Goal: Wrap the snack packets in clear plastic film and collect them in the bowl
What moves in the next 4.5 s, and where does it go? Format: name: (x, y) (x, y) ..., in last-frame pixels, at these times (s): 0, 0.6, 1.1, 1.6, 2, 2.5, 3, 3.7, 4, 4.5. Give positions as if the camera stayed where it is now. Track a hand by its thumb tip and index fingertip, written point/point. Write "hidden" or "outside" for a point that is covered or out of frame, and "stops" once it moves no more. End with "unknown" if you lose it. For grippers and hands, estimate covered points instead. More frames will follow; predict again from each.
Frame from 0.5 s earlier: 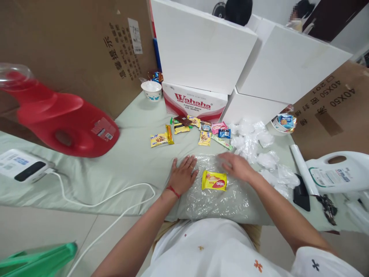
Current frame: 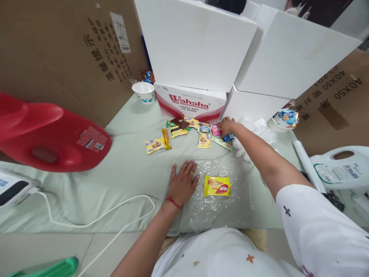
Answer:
yellow wafer packet: (217, 185) (217, 185) (217, 185) (217, 185) (217, 185) (217, 185) (217, 185) (224, 190) (222, 191) (214, 190)
pink wafer packet: (217, 129) (230, 126) (214, 186) (223, 189) (229, 189) (229, 189) (229, 189) (228, 185) (222, 183) (221, 185)
clear plastic film sheet: (219, 195) (219, 195) (219, 195) (219, 195) (221, 192) (222, 187) (217, 177) (217, 180) (215, 179) (214, 183)
left hand: (198, 177)/(199, 165) (198, 177)/(198, 165) (198, 177)/(199, 164) (197, 176)/(197, 163) (194, 232)/(204, 221) (195, 207)/(196, 207) (198, 174)/(200, 168) (222, 191)/(231, 186) (220, 193)/(229, 191) (200, 171)/(196, 172)
right hand: (222, 138)/(216, 125) (227, 139)/(230, 125) (217, 196)/(212, 177) (227, 197)/(223, 177) (256, 231)/(248, 221) (260, 205)/(255, 205) (246, 173)/(243, 171) (223, 167)/(220, 168) (226, 190)/(217, 185) (227, 194)/(217, 192)

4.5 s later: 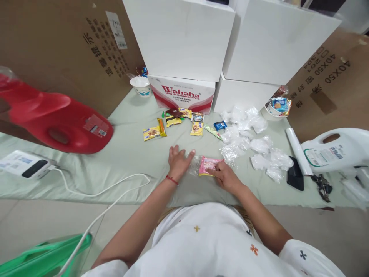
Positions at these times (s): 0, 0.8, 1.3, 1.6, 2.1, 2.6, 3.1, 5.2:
pink wafer packet: (209, 165) (216, 167) (215, 169) (213, 168) (208, 168) (210, 170) (204, 176) hidden
clear plastic film sheet: (204, 165) (219, 169) (218, 171) (217, 170) (213, 167) (210, 170) (205, 174) hidden
left hand: (191, 154)/(188, 156) (207, 166)/(214, 164) (208, 164)/(209, 158) (209, 165)/(207, 155) (206, 168)/(199, 155) (207, 170)/(201, 159) (205, 169)/(201, 169) unknown
right hand: (214, 174)/(206, 172) (241, 176)/(236, 172) (240, 171)/(238, 172) (241, 170)/(241, 166) (242, 166)/(240, 162) (221, 164)/(218, 165) (199, 185)/(205, 164) (278, 89)/(280, 90)

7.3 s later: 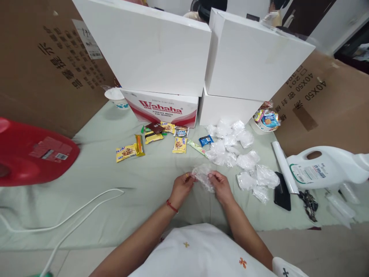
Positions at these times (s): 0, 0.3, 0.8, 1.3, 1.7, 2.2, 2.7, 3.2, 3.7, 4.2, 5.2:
clear plastic film sheet: (203, 176) (203, 179) (194, 192) (196, 172) (196, 176) (199, 175) (213, 206) (206, 201) (210, 195) (218, 196) (209, 206)
left hand: (197, 177)/(197, 178) (187, 179)/(186, 177) (191, 180)/(189, 183) (178, 174)/(178, 175) (183, 171)/(181, 175) (180, 172)/(182, 174) (180, 180)/(186, 185) (201, 184)/(197, 189) (203, 197)/(199, 202) (189, 186)/(187, 187) (200, 193)/(193, 197)
right hand: (210, 175)/(207, 177) (223, 172)/(222, 177) (202, 182)/(201, 181) (220, 175)/(220, 175) (220, 176)/(221, 175) (231, 174)/(223, 171) (226, 173)/(226, 174) (230, 175)/(229, 178) (234, 176)/(233, 177) (250, 180)/(247, 180) (191, 226)/(183, 221)

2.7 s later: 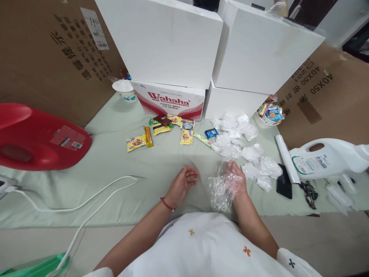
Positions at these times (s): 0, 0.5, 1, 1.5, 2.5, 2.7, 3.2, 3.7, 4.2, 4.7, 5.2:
clear plastic film sheet: (223, 189) (217, 183) (222, 178) (227, 175) (216, 180) (211, 180) (200, 171) (201, 177) (207, 179) (185, 182) (177, 184)
left hand: (190, 167)/(195, 172) (210, 171)/(205, 176) (212, 183)/(207, 188) (199, 171)/(196, 174) (208, 180)/(201, 184) (202, 177)/(199, 183) (179, 174)/(178, 177) (179, 167)/(174, 170) (188, 172)/(189, 168) (179, 186)/(178, 167) (180, 186)/(177, 167)
right hand: (232, 162)/(232, 163) (237, 163)/(235, 167) (240, 164)/(238, 165) (256, 168)/(252, 168) (201, 208)/(193, 204) (224, 188)/(217, 187) (220, 166)/(221, 169) (223, 186)/(222, 185) (229, 173)/(230, 172) (211, 154)/(211, 149) (202, 143)/(204, 139)

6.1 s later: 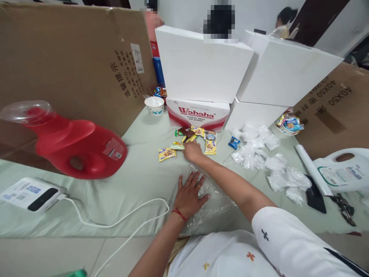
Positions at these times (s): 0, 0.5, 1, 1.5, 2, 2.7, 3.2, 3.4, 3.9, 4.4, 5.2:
clear plastic film sheet: (209, 199) (209, 199) (209, 199) (209, 199) (209, 199) (209, 199) (224, 185) (224, 184) (230, 190) stops
light green snack stick packet: (178, 146) (213, 188) (216, 181) (221, 179) (215, 187) (227, 184) (227, 184) (227, 184) (227, 184) (227, 184) (243, 192)
gold snack bar packet: (191, 139) (209, 182) (214, 187) (221, 184) (217, 190) (230, 192) (230, 192) (230, 192) (230, 192) (230, 192) (244, 206)
left hand: (208, 195)/(205, 177) (208, 195)/(200, 173) (207, 195)/(203, 176) (208, 197)/(203, 175) (206, 197)/(199, 172) (204, 231)/(206, 210) (194, 208)/(196, 209) (196, 208)/(197, 209) (199, 208)/(197, 209) (204, 185)/(201, 186) (226, 194)/(231, 188)
right hand: (185, 149)/(186, 148) (219, 186)/(212, 181) (221, 186)/(218, 179) (223, 186)/(219, 177) (217, 190)/(212, 182) (244, 200)/(238, 197) (260, 196)/(257, 194) (251, 210)/(249, 206) (256, 208)/(250, 208) (258, 194)/(255, 197) (232, 177)/(231, 173)

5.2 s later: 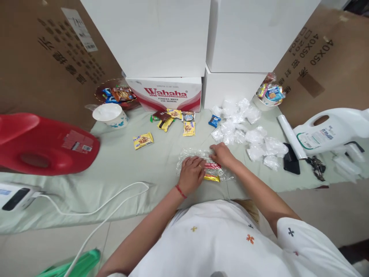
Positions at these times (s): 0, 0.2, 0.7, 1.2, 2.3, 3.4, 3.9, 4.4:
clear plastic film sheet: (207, 165) (206, 169) (199, 172) (201, 165) (202, 163) (234, 159) (285, 95) (271, 87)
light green snack stick packet: (212, 165) (210, 168) (198, 171) (202, 165) (202, 159) (243, 154) (291, 90) (274, 83)
gold snack bar packet: (211, 178) (209, 178) (197, 177) hidden (203, 166) (247, 161) (286, 94) (269, 86)
left hand: (203, 170)/(208, 164) (202, 171)/(207, 169) (171, 158)/(171, 156) (202, 171)/(204, 165) (202, 165)/(194, 156) (223, 182)/(235, 168) unknown
right hand: (212, 154)/(210, 151) (212, 154)/(209, 155) (208, 184)/(198, 181) (209, 179)/(202, 180) (205, 167)/(208, 167) (241, 163)/(236, 163) (293, 98)/(298, 93) (277, 89)/(282, 88)

